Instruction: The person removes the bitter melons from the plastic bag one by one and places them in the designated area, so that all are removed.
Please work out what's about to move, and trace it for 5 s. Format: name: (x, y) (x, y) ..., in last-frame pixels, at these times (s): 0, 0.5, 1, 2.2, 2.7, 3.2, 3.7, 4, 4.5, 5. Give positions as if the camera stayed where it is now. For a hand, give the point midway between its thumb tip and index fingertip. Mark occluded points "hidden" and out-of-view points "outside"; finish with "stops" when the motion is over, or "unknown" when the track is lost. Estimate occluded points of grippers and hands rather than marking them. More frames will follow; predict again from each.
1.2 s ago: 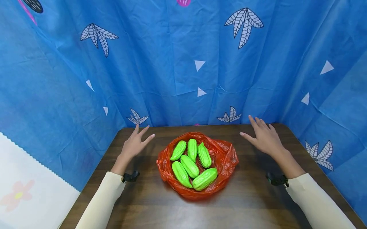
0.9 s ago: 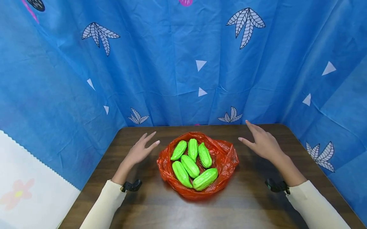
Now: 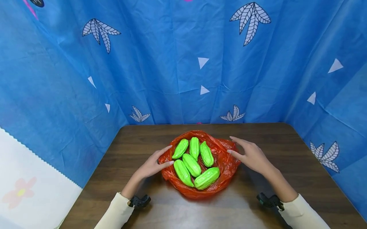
green bitter melon: (207, 179) (207, 179) (207, 179) (207, 179) (207, 181) (206, 181) (207, 181) (207, 181) (210, 174) (212, 169)
right hand: (231, 146) (221, 158) (217, 165) (213, 175) (212, 177) (212, 179) (212, 180) (213, 178) (216, 171) (218, 167)

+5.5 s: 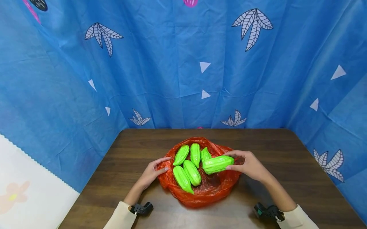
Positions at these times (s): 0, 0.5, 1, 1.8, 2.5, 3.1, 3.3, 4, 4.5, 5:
green bitter melon: (218, 165) (227, 154) (236, 147) (250, 142) (256, 145) (259, 147) stops
right hand: (226, 163) (235, 154) (245, 147) (259, 143) (265, 147) (267, 149) (267, 150) (267, 151) (267, 151) (272, 146)

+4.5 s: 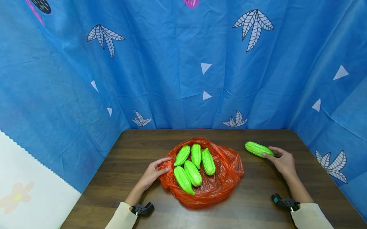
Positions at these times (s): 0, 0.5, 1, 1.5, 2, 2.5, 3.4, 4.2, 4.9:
right hand: (268, 151) (274, 147) (272, 139) (258, 139) (237, 147) (215, 158) (210, 162) (209, 166) (211, 166)

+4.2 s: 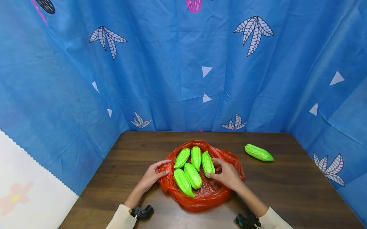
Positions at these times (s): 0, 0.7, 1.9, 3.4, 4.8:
green bitter melon: (208, 164) (209, 164) (211, 163) (214, 158) (220, 151)
right hand: (209, 168) (212, 168) (214, 165) (220, 160) (227, 154)

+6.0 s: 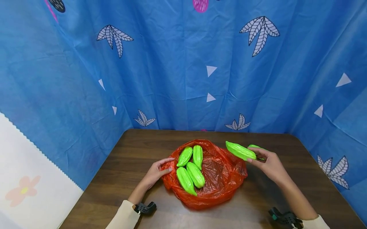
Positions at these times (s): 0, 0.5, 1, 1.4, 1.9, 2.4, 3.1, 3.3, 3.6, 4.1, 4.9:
green bitter melon: (241, 151) (248, 153) (255, 158) (261, 162) (267, 164) (270, 166) (272, 167) stops
right hand: (249, 155) (257, 156) (265, 161) (271, 165) (277, 168) (280, 170) (281, 171) (282, 171) (282, 170) stops

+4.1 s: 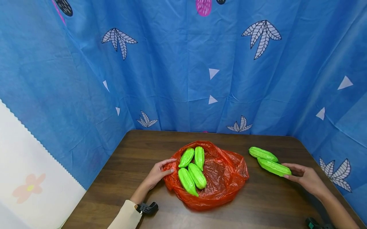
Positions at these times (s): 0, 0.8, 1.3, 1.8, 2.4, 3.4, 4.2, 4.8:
right hand: (285, 172) (286, 170) (289, 165) (281, 162) (263, 165) (234, 168) (213, 171) (204, 172)

